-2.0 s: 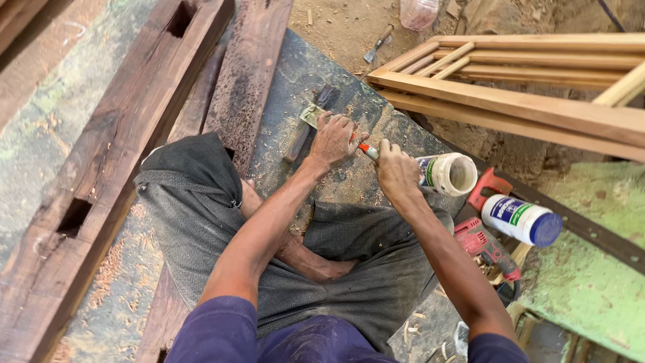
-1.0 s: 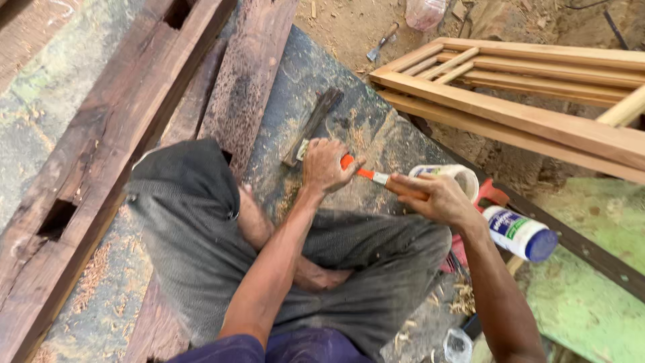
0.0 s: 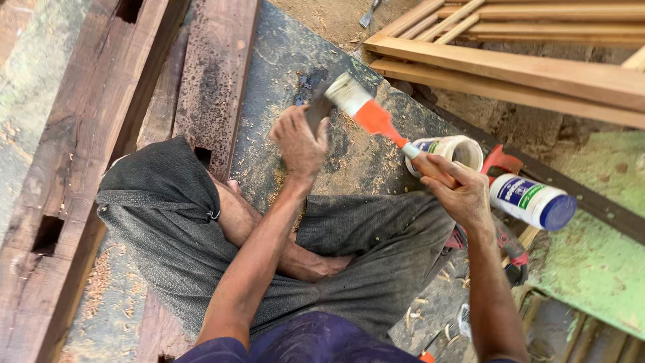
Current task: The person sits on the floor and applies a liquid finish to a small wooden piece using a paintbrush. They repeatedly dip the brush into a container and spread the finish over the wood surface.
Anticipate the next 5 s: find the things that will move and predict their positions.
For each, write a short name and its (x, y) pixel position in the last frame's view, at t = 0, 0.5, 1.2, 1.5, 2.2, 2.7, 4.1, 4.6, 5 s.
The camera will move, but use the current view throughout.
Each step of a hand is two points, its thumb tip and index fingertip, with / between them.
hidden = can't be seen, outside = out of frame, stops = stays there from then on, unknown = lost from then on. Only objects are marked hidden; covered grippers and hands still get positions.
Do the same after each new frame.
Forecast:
wide orange chisel with wooden handle: (395, 136) (373, 168) (404, 164) (412, 161) (413, 171) (476, 198) (542, 207) (387, 176) (364, 157)
left hand: (333, 122)/(312, 108) (377, 155)/(366, 144) (330, 146)/(300, 124) (319, 138)/(298, 126) (310, 138)/(287, 122) (302, 201)/(287, 195) (323, 164)/(317, 155) (394, 174)/(386, 153) (364, 156)/(348, 139)
right hand: (424, 182)/(433, 155) (398, 201)/(400, 177) (420, 206)/(428, 188) (424, 206)/(432, 190) (423, 212)/(431, 196) (477, 250)/(490, 235) (566, 235)/(571, 228) (411, 212)/(420, 194) (396, 189)/(398, 169)

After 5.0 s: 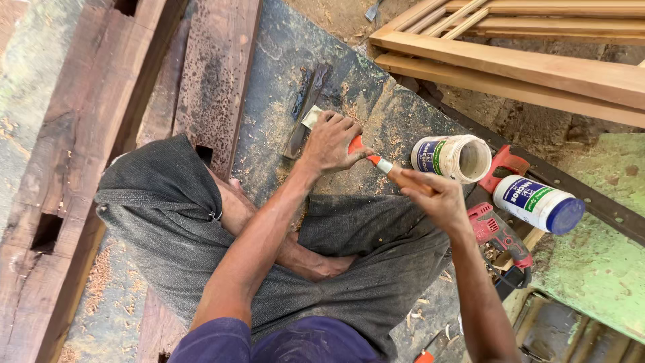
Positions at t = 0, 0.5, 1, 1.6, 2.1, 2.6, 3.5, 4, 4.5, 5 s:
wide orange chisel with wooden handle: (372, 157) (367, 164) (369, 158) (367, 154) (369, 137) (377, 111) (363, 156) (358, 151) (370, 127) (378, 100)
left hand: (371, 156)/(355, 136) (361, 165)/(345, 151) (358, 156)/(347, 144) (364, 164)/(349, 140) (360, 121)/(344, 129) (370, 92)/(354, 100) (352, 141)/(344, 146) (348, 132)/(337, 143) (364, 112)/(348, 122) (373, 85)/(357, 89)
right hand: (404, 192)/(407, 171) (412, 189)/(405, 168) (413, 179)/(404, 162) (415, 176)/(407, 157) (412, 160)/(404, 149) (414, 135)/(415, 115) (411, 180)/(404, 160) (404, 175)/(395, 155) (411, 152)/(408, 134) (416, 126)/(417, 108)

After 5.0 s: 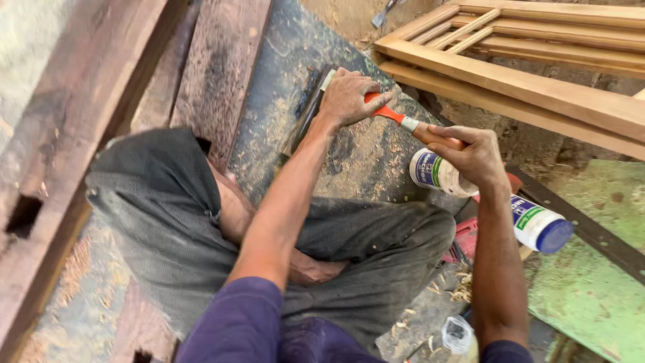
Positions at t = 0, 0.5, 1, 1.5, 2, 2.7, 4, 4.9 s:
wide orange chisel with wooden handle: (393, 115) (395, 121) (388, 144) (375, 172) (375, 172) (378, 158) (389, 133) (381, 131)
left hand: (388, 100)/(371, 102) (387, 106)/(371, 106) (376, 134)/(362, 137) (361, 152)/(349, 159) (367, 156)/(353, 161) (368, 154)/(355, 145) (380, 143)/(367, 122) (378, 136)/(362, 122)
right hand: (429, 144)/(432, 127) (433, 152)/(434, 133) (432, 171)/(430, 153) (419, 189)/(408, 174) (419, 195)/(412, 177) (423, 180)/(417, 158) (437, 158)/(431, 136) (424, 152)/(422, 139)

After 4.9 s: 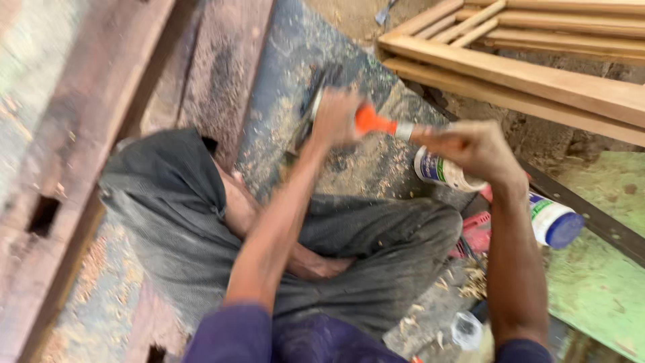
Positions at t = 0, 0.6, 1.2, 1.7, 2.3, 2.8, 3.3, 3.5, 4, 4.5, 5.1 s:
wide orange chisel with wooden handle: (386, 126) (388, 125) (378, 125) (392, 106) (400, 107) (398, 96) (395, 101) (387, 112) (400, 104) (395, 120) (392, 147)
left hand: (383, 131)/(366, 116) (378, 123)/(361, 118) (365, 127)/(352, 115) (378, 109)/(364, 96) (392, 119)/(375, 99) (385, 94)/(374, 71) (389, 123)/(373, 93) (380, 129)/(364, 104) (393, 116)/(376, 84) (380, 125)/(363, 107) (380, 147)/(364, 126)
right hand: (430, 148)/(428, 135) (435, 151)/(433, 135) (424, 150)/(417, 136) (436, 136)/(437, 118) (442, 134)/(443, 115) (441, 122)/(443, 101) (437, 135)/(440, 116) (428, 144)/(432, 124) (442, 130)/(444, 109) (433, 151)/(433, 134) (432, 169)/(431, 153)

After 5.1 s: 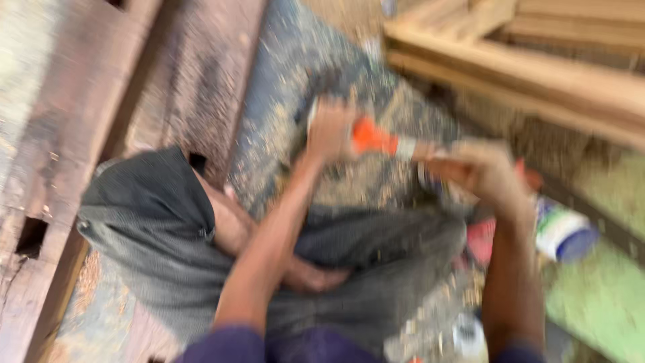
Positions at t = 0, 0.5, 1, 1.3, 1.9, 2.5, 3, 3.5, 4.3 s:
wide orange chisel with wooden handle: (388, 143) (363, 155) (369, 143) (388, 110) (389, 104) (385, 106) (372, 155) (369, 153) (387, 133)
left hand: (376, 143)/(360, 120) (358, 147)/(340, 138) (359, 141)/(344, 129) (378, 113)/(363, 93) (380, 115)/(360, 91) (376, 120)/(353, 93) (367, 153)/(345, 139) (363, 149)/(345, 138) (380, 131)/(362, 111)
right hand: (429, 167)/(428, 150) (413, 184)/(407, 162) (412, 166)/(407, 154) (432, 132)/(428, 118) (431, 133)/(428, 117) (426, 130)/(423, 113) (417, 172)/(407, 160) (418, 183)/(408, 163) (433, 158)/(421, 136)

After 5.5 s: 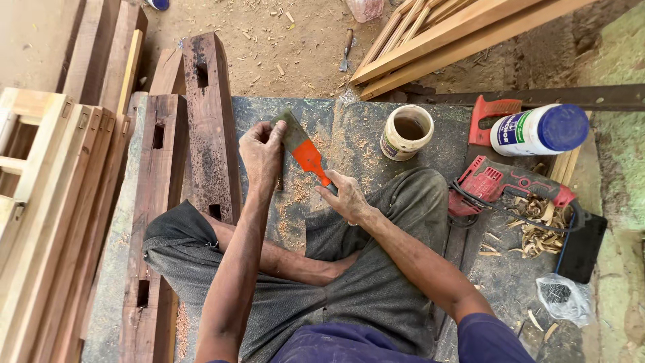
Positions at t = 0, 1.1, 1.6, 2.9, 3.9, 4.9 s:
wide orange chisel with wooden handle: (321, 173) (322, 178) (315, 187) (316, 202) (321, 168) (331, 181)
left hand: (281, 123)/(280, 127) (284, 127)/(277, 141) (254, 133)/(267, 158) (260, 143)/(268, 164) (302, 171)/(277, 150) (320, 196)/(284, 170)
right hand: (317, 189)/(322, 175) (318, 190)/(321, 176) (315, 199)/(316, 185) (319, 191)/(300, 194) (315, 174)/(295, 160) (324, 184)/(303, 183)

